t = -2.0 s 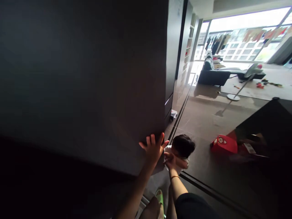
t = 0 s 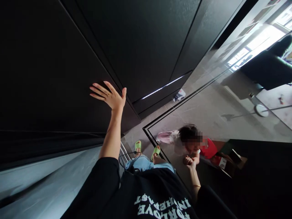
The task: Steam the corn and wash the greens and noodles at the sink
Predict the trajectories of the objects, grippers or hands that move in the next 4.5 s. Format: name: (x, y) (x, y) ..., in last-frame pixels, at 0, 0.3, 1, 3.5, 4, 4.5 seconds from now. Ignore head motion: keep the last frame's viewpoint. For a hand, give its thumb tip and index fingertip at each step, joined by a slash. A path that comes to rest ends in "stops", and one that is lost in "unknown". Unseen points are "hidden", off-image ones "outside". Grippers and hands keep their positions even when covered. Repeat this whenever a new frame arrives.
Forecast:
tall dark cabinet door: (59, 79) (17, 62) outside hidden hidden hidden
left hand: (127, 87)/(106, 82) (126, 82)/(105, 77) (97, 158)/(97, 147) outside outside unknown

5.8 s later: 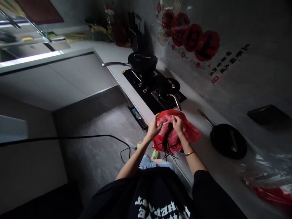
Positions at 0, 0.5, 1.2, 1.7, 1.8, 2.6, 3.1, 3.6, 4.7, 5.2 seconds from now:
red plastic grocery bag: (176, 131) (173, 133) (173, 130) (169, 129) stops
clear bag of white noodles: (166, 122) (166, 124) (171, 118) (175, 115) (174, 114) (106, 89) (70, 77) (56, 50) (71, 35) (80, 44)
left hand: (166, 123)/(163, 115) (156, 119)/(157, 122) (166, 127)/(162, 114) unknown
right hand: (172, 116)/(170, 119) (176, 111)/(174, 115) (173, 113)/(171, 115) (188, 95)/(186, 93) (188, 90)/(186, 88) (71, 41)/(75, 39) (17, 35)/(29, 42) (4, 1)/(13, 7) (61, 17)/(61, 20) (74, 33)/(77, 32)

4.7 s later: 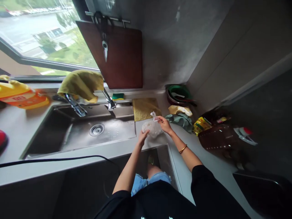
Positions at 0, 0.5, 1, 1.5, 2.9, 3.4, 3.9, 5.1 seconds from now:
right hand: (157, 119)/(154, 120) (160, 131)/(161, 123) (165, 170)/(162, 169) outside unknown

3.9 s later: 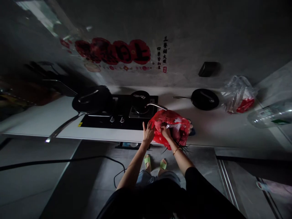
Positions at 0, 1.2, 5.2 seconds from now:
red plastic grocery bag: (170, 128) (167, 129) (162, 128)
clear bag of pale vegetables: hidden (155, 150) (150, 139)
left hand: (153, 132)/(156, 125) (154, 146)/(157, 139) (151, 128)/(151, 126)
right hand: (160, 128)/(160, 128) (162, 159)/(162, 159) (164, 121)/(162, 121)

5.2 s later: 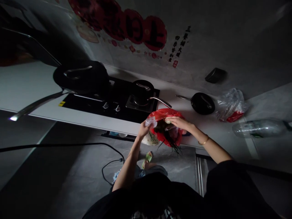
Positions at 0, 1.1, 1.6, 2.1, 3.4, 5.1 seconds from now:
clear bag of pale vegetables: (150, 135) (147, 157) (150, 158) (150, 168) (139, 162) (188, 142)
leafy green bok choy: hidden (151, 144) (153, 145) (157, 167) (141, 151) (192, 140)
small pinkish plastic bag: (172, 130) (175, 129) (181, 130) (171, 151) (185, 129) hidden
blue tray of mushrooms: hidden hidden hidden (194, 136) (191, 127) (200, 130)
left hand: (153, 123)/(152, 121) (151, 137)/(151, 132) (153, 137)/(153, 132) (160, 165)/(168, 148) (139, 143)/(140, 136) (197, 133)/(195, 131)
right hand: (169, 119)/(167, 119) (175, 132)/(178, 127) (184, 122)/(181, 123) (175, 148)/(172, 146) (193, 132)/(194, 132) (205, 137)/(205, 139)

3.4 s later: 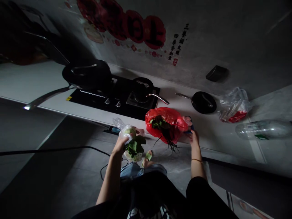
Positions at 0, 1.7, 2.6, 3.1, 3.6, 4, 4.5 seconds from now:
clear bag of pale vegetables: (131, 152) (182, 137) (190, 130) stops
leafy green bok choy: (134, 142) (187, 135) (199, 125) stops
blue tray of mushrooms: (188, 124) (198, 128) (211, 133) (213, 133) (211, 133) (218, 131) (218, 131)
left hand: (132, 134)/(135, 128) (192, 129)/(191, 128) (198, 127)/(191, 118) (209, 140)/(209, 134) (207, 144)/(211, 135) (212, 138)/(209, 134) (213, 139)/(214, 141)
right hand: (191, 130)/(192, 130) (203, 136)/(204, 138) (212, 142)/(211, 140) (208, 142)/(210, 142) (212, 147)/(211, 146) (220, 140)/(219, 139) (222, 141)/(220, 139)

